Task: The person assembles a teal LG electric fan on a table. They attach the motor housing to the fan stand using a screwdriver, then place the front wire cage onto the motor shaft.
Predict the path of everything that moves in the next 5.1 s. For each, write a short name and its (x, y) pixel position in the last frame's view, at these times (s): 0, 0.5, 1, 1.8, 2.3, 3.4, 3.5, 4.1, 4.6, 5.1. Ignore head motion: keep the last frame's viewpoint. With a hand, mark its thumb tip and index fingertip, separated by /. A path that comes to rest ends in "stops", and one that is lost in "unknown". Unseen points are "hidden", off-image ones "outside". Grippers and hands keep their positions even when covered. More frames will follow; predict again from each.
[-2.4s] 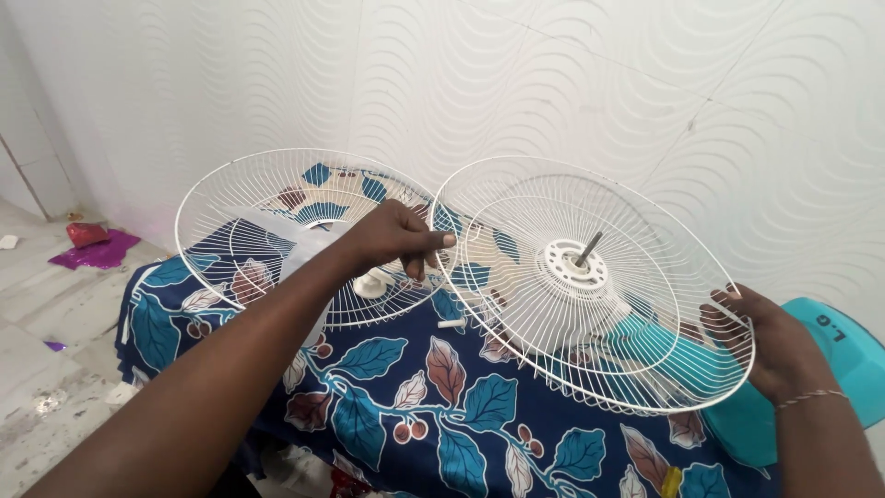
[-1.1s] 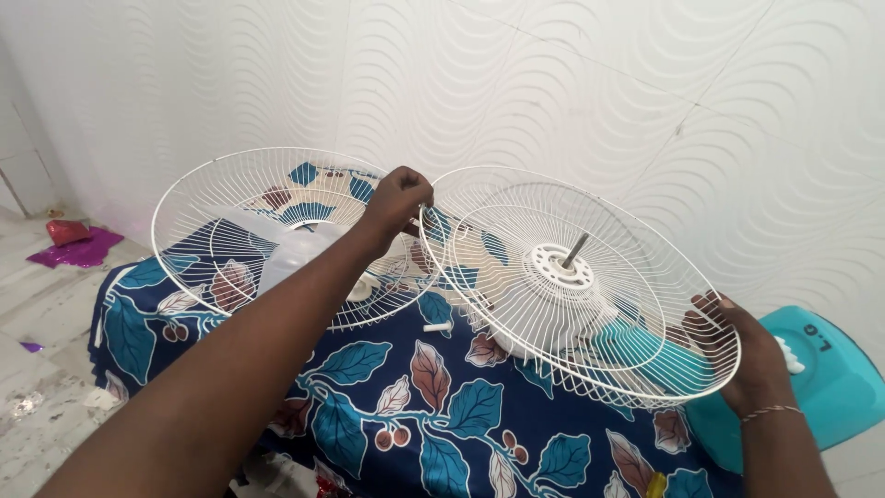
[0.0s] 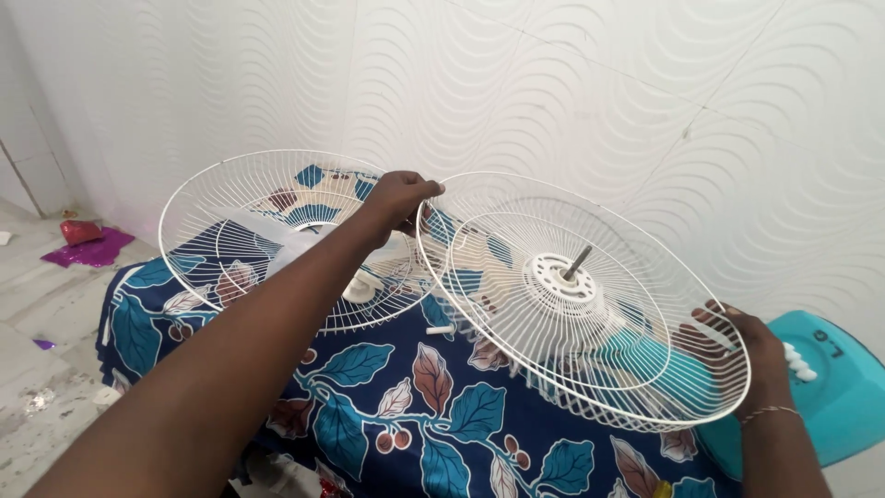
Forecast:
left hand: (440, 189)/(432, 201) (450, 177)/(438, 189) (441, 176)/(448, 184) (440, 183)/(456, 177) (449, 170)/(461, 172) (478, 182)/(469, 162) (478, 201)/(468, 151) (463, 171)/(464, 173) (452, 163)/(461, 168) (454, 178)/(456, 187)
right hand: (737, 315)/(710, 306) (740, 318)/(718, 322) (736, 309)/(706, 310) (748, 317)/(717, 320) (766, 329)/(734, 326) (712, 313)/(699, 308) (715, 312)/(701, 306) (726, 322)/(698, 321) (727, 322)/(701, 312) (733, 307)/(710, 318)

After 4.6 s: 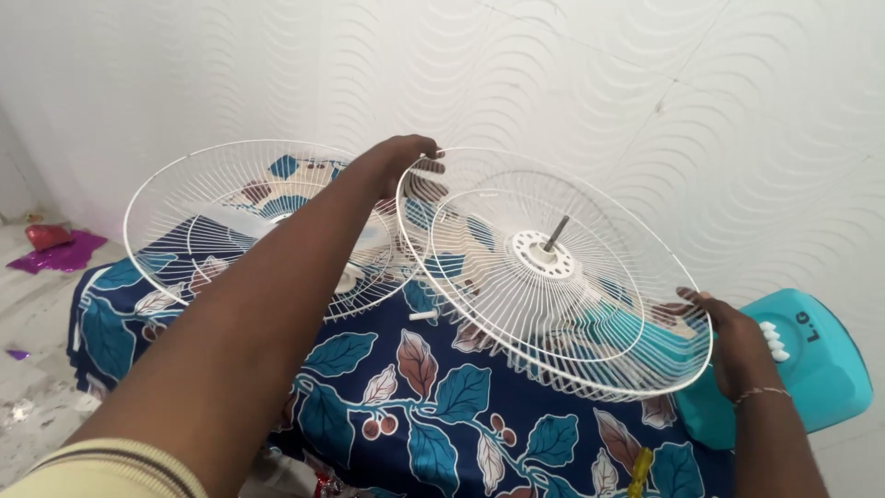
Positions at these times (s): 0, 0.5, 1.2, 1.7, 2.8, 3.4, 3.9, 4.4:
left hand: (433, 152)/(443, 158) (437, 167)/(439, 177) (440, 172)/(453, 161) (510, 253)/(523, 213) (441, 154)/(442, 161) (420, 181)/(420, 195) (424, 188)/(411, 201) (438, 184)/(413, 213)
right hand: (701, 298)/(677, 290) (706, 283)/(687, 296) (697, 292)/(687, 318) (695, 286)/(682, 314) (699, 308)/(681, 292) (736, 285)/(694, 281) (714, 289)/(695, 276) (730, 290)/(701, 280)

